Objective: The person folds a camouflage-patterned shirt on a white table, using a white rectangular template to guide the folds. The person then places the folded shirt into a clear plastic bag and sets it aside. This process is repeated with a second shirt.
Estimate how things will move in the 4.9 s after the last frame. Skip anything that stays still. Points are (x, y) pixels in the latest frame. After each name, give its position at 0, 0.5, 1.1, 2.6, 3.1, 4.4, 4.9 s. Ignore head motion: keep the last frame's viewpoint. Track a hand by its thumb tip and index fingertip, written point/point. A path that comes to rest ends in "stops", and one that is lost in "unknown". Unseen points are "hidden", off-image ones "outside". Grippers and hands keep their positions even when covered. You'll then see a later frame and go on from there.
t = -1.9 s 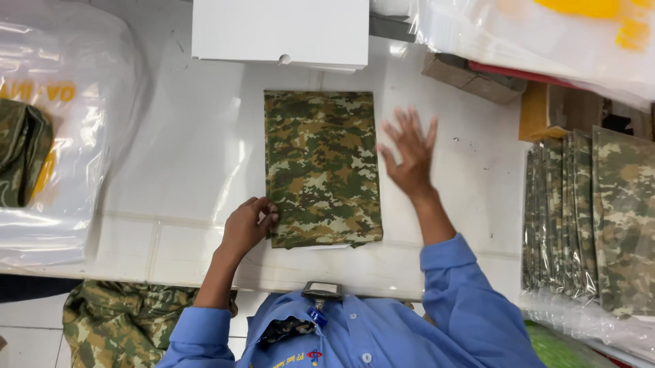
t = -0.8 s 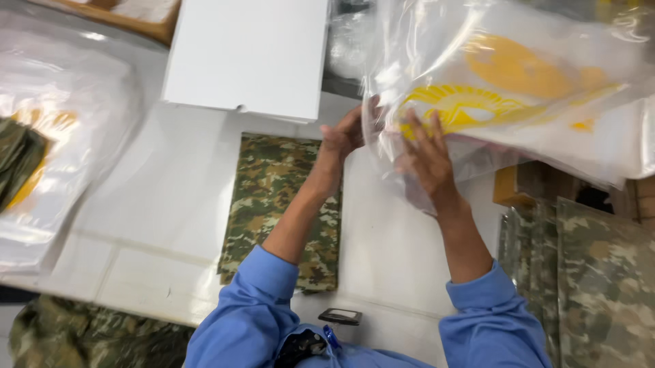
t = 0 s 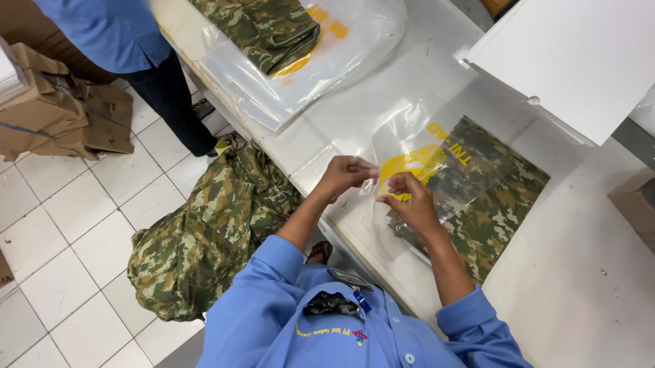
folded camouflage shirt: (473, 199) (473, 199) (473, 199) (473, 199) (441, 200) (466, 207) (466, 207)
clear plastic bag with yellow logo: (435, 169) (436, 171) (527, 167) (508, 153) (487, 141) (526, 160) (491, 144)
left hand: (377, 179)/(376, 174) (455, 194)/(447, 180) (471, 173)/(505, 154) (476, 135)/(464, 117) (427, 144)/(415, 120) (462, 152)/(456, 144) (416, 162)/(427, 156)
right hand: (381, 204)/(392, 188) (464, 199)/(462, 205) (566, 215)/(555, 193) (535, 219)/(539, 218) (481, 179)/(483, 174) (469, 151)/(463, 150) (516, 221)/(519, 212)

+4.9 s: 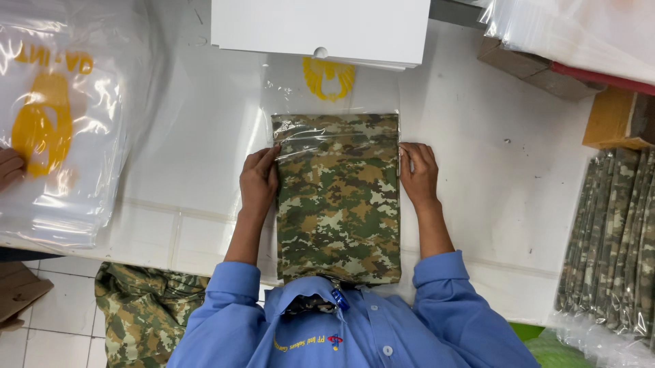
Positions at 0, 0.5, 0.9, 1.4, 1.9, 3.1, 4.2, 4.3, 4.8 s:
folded camouflage shirt: (338, 197) (338, 197) (338, 197) (338, 197) (339, 202) outside hidden hidden hidden
clear plastic bag with yellow logo: (333, 92) (326, 103) (330, 152) (333, 207) (337, 185) outside hidden hidden hidden
camouflage T-shirt: (143, 317) (143, 317) (143, 317) (143, 317) (143, 317) (143, 317) (143, 317) (172, 339) (184, 340)
left hand: (273, 168)/(278, 154) (269, 175)/(270, 170) (272, 260)/(275, 255) (270, 346)/(279, 328) (257, 196)/(241, 170) outside outside outside outside
right hand: (404, 159)/(400, 150) (399, 161)/(396, 162) (404, 252)/(400, 250) (409, 307)/(407, 310) (353, 277)/(357, 257) outside (167, 354)/(167, 325) (148, 354)/(153, 326) (222, 340)/(236, 332)

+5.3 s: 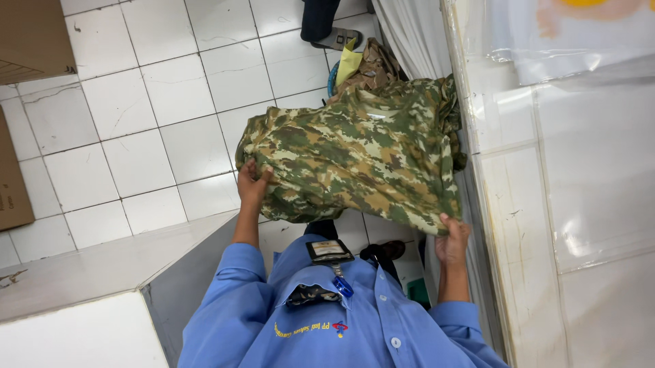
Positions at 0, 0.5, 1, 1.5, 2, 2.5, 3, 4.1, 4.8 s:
camouflage T-shirt: (353, 158) (434, 208) (419, 203) (624, 317) outside (623, 299) (624, 293) (573, 219) (601, 216)
left hand: (272, 176)/(256, 168) (383, 143)/(372, 140) (365, 123)/(367, 137) outside outside outside outside (521, 153)/(529, 114) (642, 143)/outside
right hand: (440, 217)/(441, 220) (474, 312)/(463, 301) (523, 346)/(524, 334) outside unknown

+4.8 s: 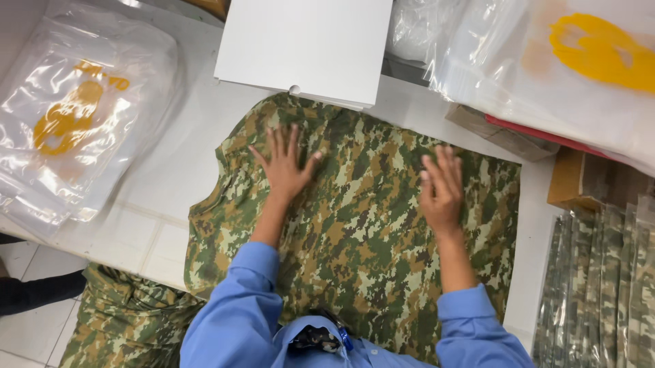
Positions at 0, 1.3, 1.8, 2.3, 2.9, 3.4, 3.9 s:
camouflage T-shirt: (358, 220) (284, 277) (284, 277) (325, 216) (352, 220) (381, 234) (380, 232)
white cardboard folding template: (305, 43) (336, 164) (349, 227) (327, 196) (300, 199) (293, 192) (293, 192)
left hand: (319, 159)/(297, 129) (136, 231)/(206, 220) (239, 233)/(240, 217) (180, 210)/(183, 194) (181, 216)/(178, 195) (206, 311)/(210, 299) (202, 246)/(217, 242)
right hand: (426, 176)/(429, 162) (372, 270)/(357, 268) (400, 252)/(419, 235) (365, 220)/(384, 205) (343, 223)/(368, 212) (481, 360)/outside (537, 343)/(525, 337)

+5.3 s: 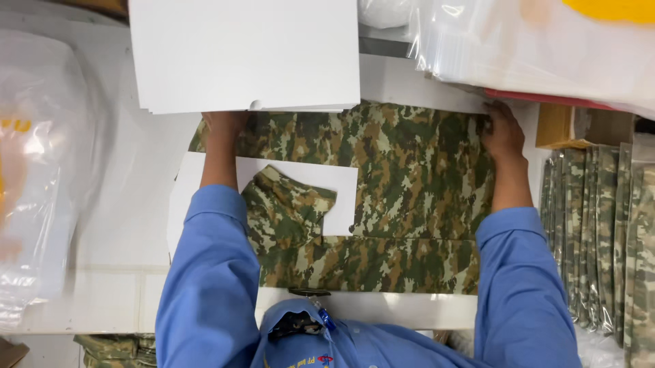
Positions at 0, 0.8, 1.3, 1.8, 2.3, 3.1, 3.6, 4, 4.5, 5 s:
camouflage T-shirt: (363, 199) (357, 230) (340, 231) (340, 237) (335, 234) (313, 222) (314, 215) (312, 218) (314, 229) (304, 234)
white cardboard folding template: (281, 189) (181, 196) (171, 256) (168, 243) (161, 223) (168, 221) (162, 220) (161, 221) (155, 223) (155, 223)
small clear plastic clip: hidden hidden hidden hidden hidden hidden hidden hidden (226, 217) (186, 241)
left hand: (243, 98)/(227, 85) (202, 243)/(203, 217) (256, 299)/(262, 294) (204, 264)/(195, 266) (196, 249)/(199, 249) (199, 241)/(208, 235) (199, 234)/(200, 232) (190, 237)/(194, 234) (192, 240)/(185, 241) (191, 244)/(185, 244)
right hand: (486, 132)/(486, 109) (525, 261)/(520, 252) (478, 208)/(491, 192) (206, 268)/(211, 259) (212, 252)/(204, 251) (477, 92)/(482, 72) unknown

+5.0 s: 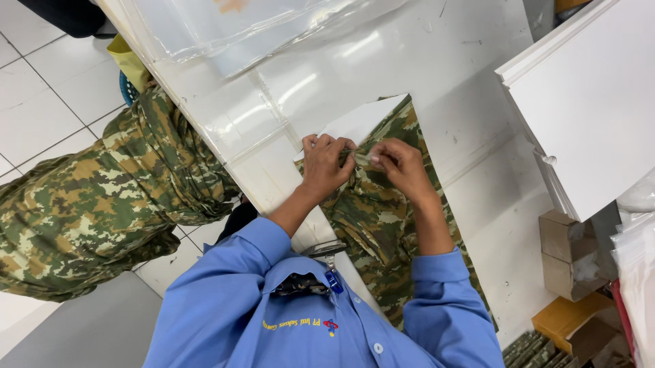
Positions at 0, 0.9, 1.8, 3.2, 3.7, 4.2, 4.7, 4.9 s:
camouflage T-shirt: (394, 230) (400, 224) (406, 242) (392, 209) (402, 212) (410, 212) (400, 205) (400, 209)
white cardboard folding template: (358, 122) (360, 122) (467, 145) stops
left hand: (351, 159)/(352, 156) (351, 159)/(350, 160) (386, 258)/(394, 226) (401, 124)/(390, 129) (402, 128)/(400, 124) (404, 144)/(402, 133) (401, 128)/(397, 122) (399, 125)/(397, 121)
right hand: (374, 161)/(372, 159) (380, 162)/(358, 157) (499, 354)/(509, 347) (469, 191)/(466, 197) (470, 189)/(474, 189) (474, 204)/(476, 199) (472, 181)/(469, 183) (475, 177)/(472, 181)

